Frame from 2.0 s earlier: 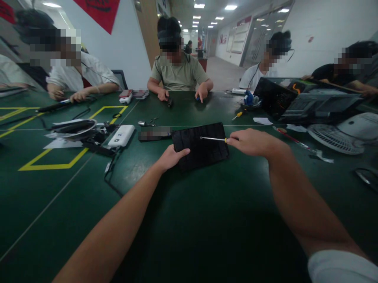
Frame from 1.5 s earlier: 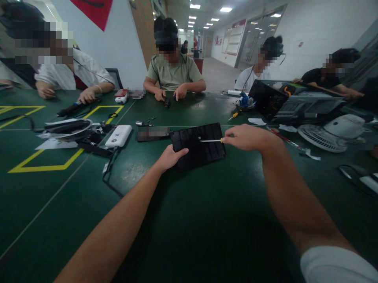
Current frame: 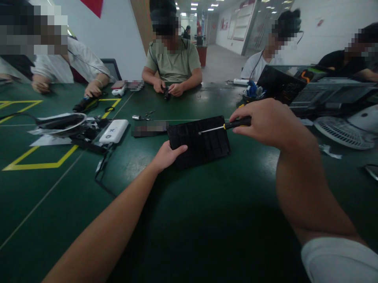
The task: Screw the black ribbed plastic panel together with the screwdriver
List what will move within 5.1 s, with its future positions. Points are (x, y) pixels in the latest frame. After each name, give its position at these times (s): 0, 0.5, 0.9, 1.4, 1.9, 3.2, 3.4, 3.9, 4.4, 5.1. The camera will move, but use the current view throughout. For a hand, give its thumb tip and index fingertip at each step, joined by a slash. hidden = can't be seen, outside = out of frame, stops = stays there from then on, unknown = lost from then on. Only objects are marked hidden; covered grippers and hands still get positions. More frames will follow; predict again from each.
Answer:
right hand: (233, 129)/(228, 124) (233, 129)/(228, 126) (231, 130)/(227, 126) (231, 130)/(228, 127) (230, 130)/(231, 129) (233, 134)/(233, 131) stops

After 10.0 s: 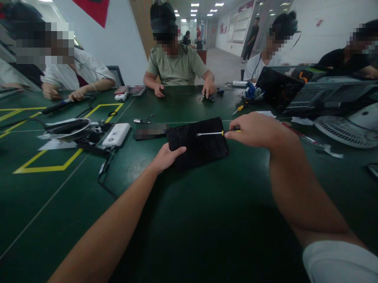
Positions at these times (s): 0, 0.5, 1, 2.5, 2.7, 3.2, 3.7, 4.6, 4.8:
yellow and black screwdriver: (223, 133) (222, 134) (222, 133) (222, 132) (221, 132) (218, 132) (216, 135) stops
black ribbed plastic panel: (198, 144) (198, 145) (198, 144) (197, 143) (195, 142) (194, 141) stops
left hand: (188, 149)/(186, 146) (188, 149)/(185, 145) (188, 149)/(186, 145) (188, 148)/(184, 145) (187, 148)/(182, 146) (187, 147)/(182, 141) (186, 142)/(178, 136) stops
right hand: (225, 134)/(231, 136) (228, 138)/(231, 133) (229, 136)/(232, 133) (227, 135)/(228, 132) (227, 135)/(226, 131) (225, 135)/(222, 130) (223, 138)/(221, 137) (223, 139)/(225, 136) (222, 141)/(224, 137)

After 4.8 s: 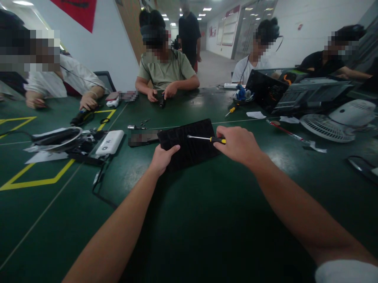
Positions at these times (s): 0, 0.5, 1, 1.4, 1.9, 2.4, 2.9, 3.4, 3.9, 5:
yellow and black screwdriver: (211, 139) (211, 144) (213, 147) (215, 145) (215, 147) (211, 140) (213, 140) (210, 143) (212, 144) (210, 141)
right hand: (216, 143)/(218, 140) (214, 148)/(215, 147) (211, 153)/(214, 151) (213, 153)/(216, 153) (213, 155)/(215, 153) (217, 147)/(213, 139) (221, 147)/(215, 140) (219, 149)/(213, 143) (220, 149)/(214, 144) (218, 145)/(213, 142)

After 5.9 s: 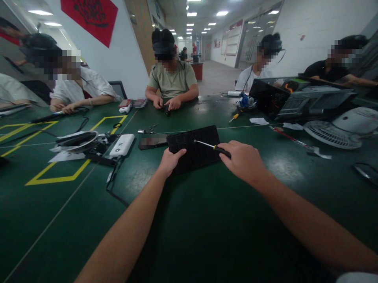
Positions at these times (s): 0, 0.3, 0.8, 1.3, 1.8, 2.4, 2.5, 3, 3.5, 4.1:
right hand: (222, 153)/(217, 148) (221, 152)/(216, 147) (221, 153)/(217, 150) (223, 145)/(218, 141) (223, 144)/(215, 141) (223, 143)/(215, 141) (223, 143)/(216, 141) (222, 144)/(216, 142) (220, 144)/(217, 142) (223, 147)/(215, 143)

